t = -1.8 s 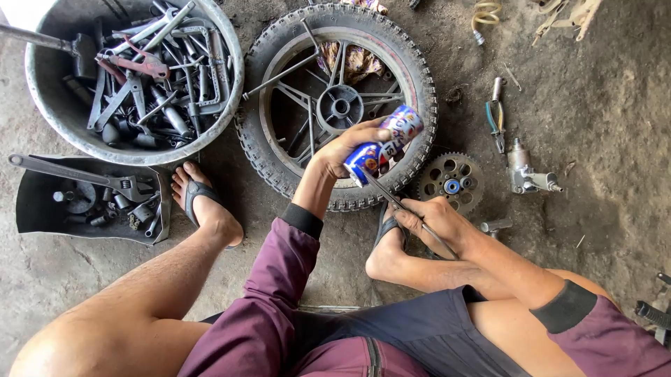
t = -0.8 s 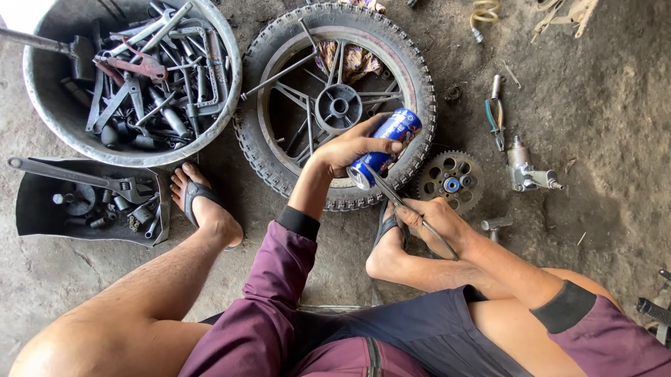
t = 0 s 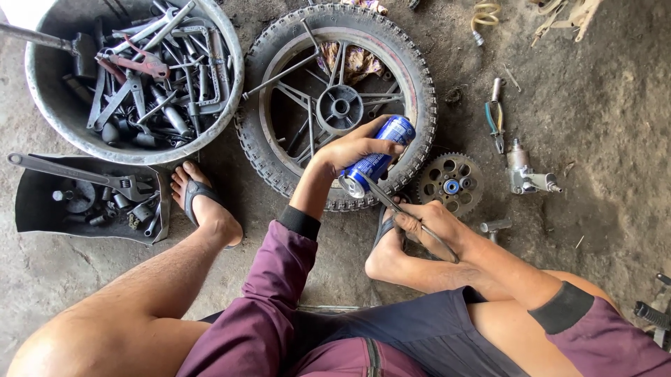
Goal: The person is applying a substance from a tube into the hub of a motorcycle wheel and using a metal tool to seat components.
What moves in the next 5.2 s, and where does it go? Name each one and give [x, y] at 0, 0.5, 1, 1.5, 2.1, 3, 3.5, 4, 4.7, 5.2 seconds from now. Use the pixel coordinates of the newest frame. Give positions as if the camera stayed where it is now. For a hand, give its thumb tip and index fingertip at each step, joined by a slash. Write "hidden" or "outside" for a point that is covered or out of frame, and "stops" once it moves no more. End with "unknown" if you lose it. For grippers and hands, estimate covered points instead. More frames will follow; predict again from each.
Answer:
blue Pepsi can: [377, 155] [377, 150] [371, 156] [376, 161] [382, 139] [443, 127] [418, 90] [430, 96] [446, 99] [444, 99]
large metal scissors: [405, 215] [404, 215] [403, 217] [403, 216] [443, 167] [531, 129] [438, 166] [426, 176] [433, 170] [434, 170]
round can top: [351, 185] [350, 181] [342, 184] [343, 187] [323, 151] stops
left hand: [402, 155]/[402, 122] [394, 139]/[397, 112] [393, 154]/[396, 116] [401, 160]/[405, 126] [402, 142]/[395, 99] [405, 121]/[401, 135] [379, 92]/[378, 101] [391, 97]/[389, 103] [410, 108]/[403, 115] [410, 105]/[404, 109]
right hand: [394, 210]/[401, 231] [392, 213]/[403, 230] [394, 210]/[399, 234] [391, 212]/[399, 235] [417, 175]/[421, 178] [469, 132]/[501, 120] [419, 179]/[422, 188] [413, 172]/[421, 191] [419, 172]/[426, 173] [421, 171]/[425, 175]

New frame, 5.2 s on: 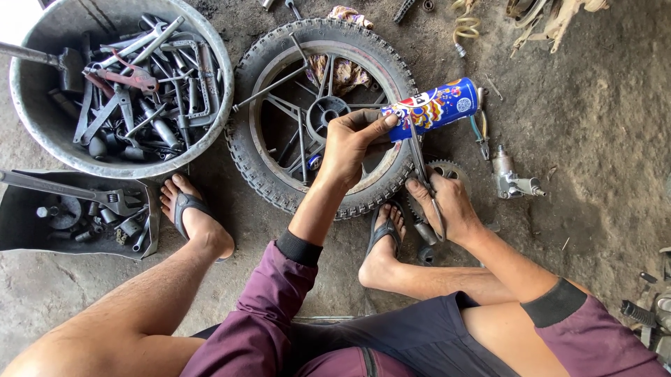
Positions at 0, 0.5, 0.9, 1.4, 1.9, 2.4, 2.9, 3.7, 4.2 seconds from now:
left hand: [398, 116]/[393, 120] [402, 118]/[395, 124] [399, 119]/[394, 124] [404, 119]/[395, 123] [406, 118]/[397, 122] [409, 126]/[399, 130] [412, 125]/[404, 129] [414, 134]/[404, 140] [417, 139]/[405, 143]
right hand: [411, 180]/[415, 183] [408, 177]/[415, 185] [410, 172]/[417, 191] [409, 174]/[417, 192] [415, 179]/[419, 188] [413, 179]/[419, 189] [417, 176]/[419, 188] [419, 175]/[423, 192] [420, 175]/[425, 196]

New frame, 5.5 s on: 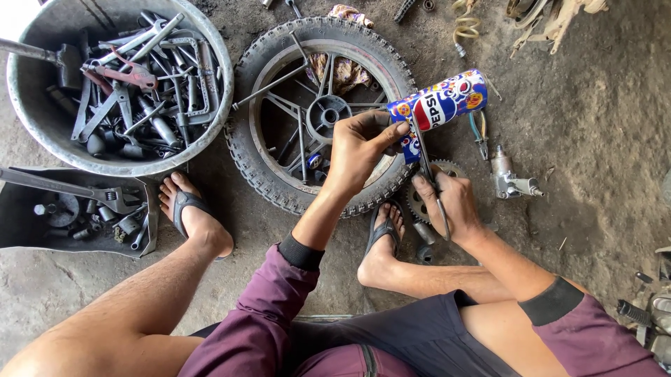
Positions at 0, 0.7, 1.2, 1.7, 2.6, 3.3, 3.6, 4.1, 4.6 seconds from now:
blue Pepsi can: [439, 103] [443, 101] [443, 101] [448, 103] [441, 130] [421, 121] [446, 205] stops
large metal scissors: [430, 174] [432, 172] [436, 173] [436, 172] [429, 171] [438, 178] [437, 179] [420, 186] [419, 189]
aluminium can strip: [409, 143] [415, 148] [418, 149] [420, 151] [414, 134] [401, 144] [408, 133] [395, 153] [395, 161]
left hand: [409, 125]/[403, 126] [415, 135]/[409, 137] [419, 139]/[411, 143] [422, 147]/[415, 148] [416, 138]/[400, 129] [422, 155]/[407, 122] [416, 142]/[409, 137] [394, 134]/[389, 138] [396, 139]/[391, 149]
right hand: [419, 178]/[424, 184] [427, 180]/[426, 182] [430, 176]/[429, 186] [432, 174]/[430, 190] [420, 172]/[417, 196] [431, 188]/[429, 202] [435, 182]/[429, 197] [444, 178]/[432, 196] [439, 177]/[408, 201]

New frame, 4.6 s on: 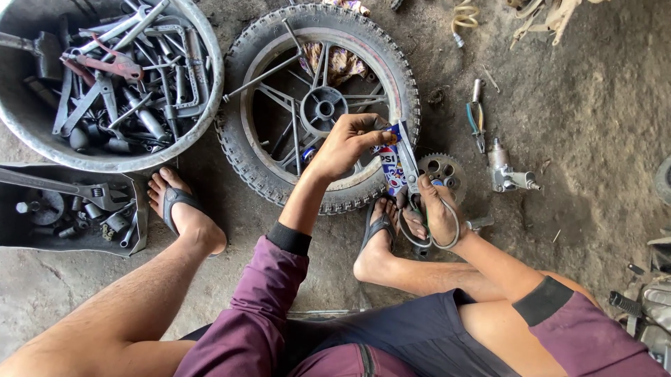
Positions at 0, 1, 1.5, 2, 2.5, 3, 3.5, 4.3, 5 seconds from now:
large metal scissors: [414, 185] [424, 184] [472, 151] [505, 149] [509, 158] [419, 183] [413, 182] [394, 164] [393, 164]
aluminium can strip: [391, 159] [406, 174] [413, 144] [441, 163] [433, 149] [396, 132] [396, 139] [384, 130] [381, 129]
left hand: [392, 136]/[387, 146] [409, 177]/[406, 179] [403, 155]/[406, 151] [431, 202]/[423, 178] [439, 151]/[431, 134] [396, 125]/[387, 132] [396, 131]/[384, 142] [385, 129]/[374, 136] [379, 129]/[371, 136]
right hand: [435, 173]/[403, 197] [421, 166]/[408, 200] [445, 148]/[448, 167] [446, 153]/[474, 150] [446, 151]/[474, 153] [408, 183]/[404, 165] [402, 179]/[397, 166] [387, 168]/[377, 175] [389, 168]/[374, 177]

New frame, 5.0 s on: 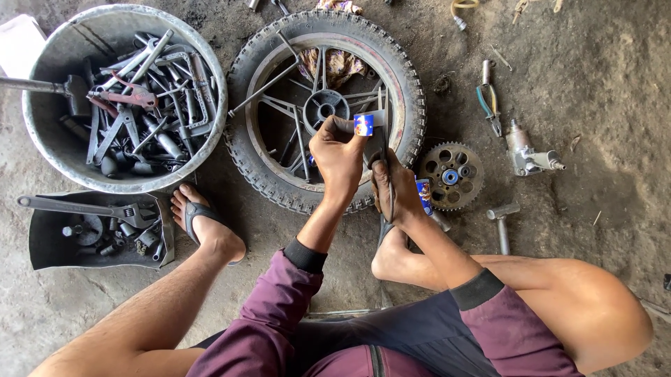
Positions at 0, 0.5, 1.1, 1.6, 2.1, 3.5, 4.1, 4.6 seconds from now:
right hand: [380, 160]/[368, 171] [374, 162]/[369, 168] [373, 162]/[370, 165] [371, 165]/[373, 163] [374, 161]/[374, 156] stops

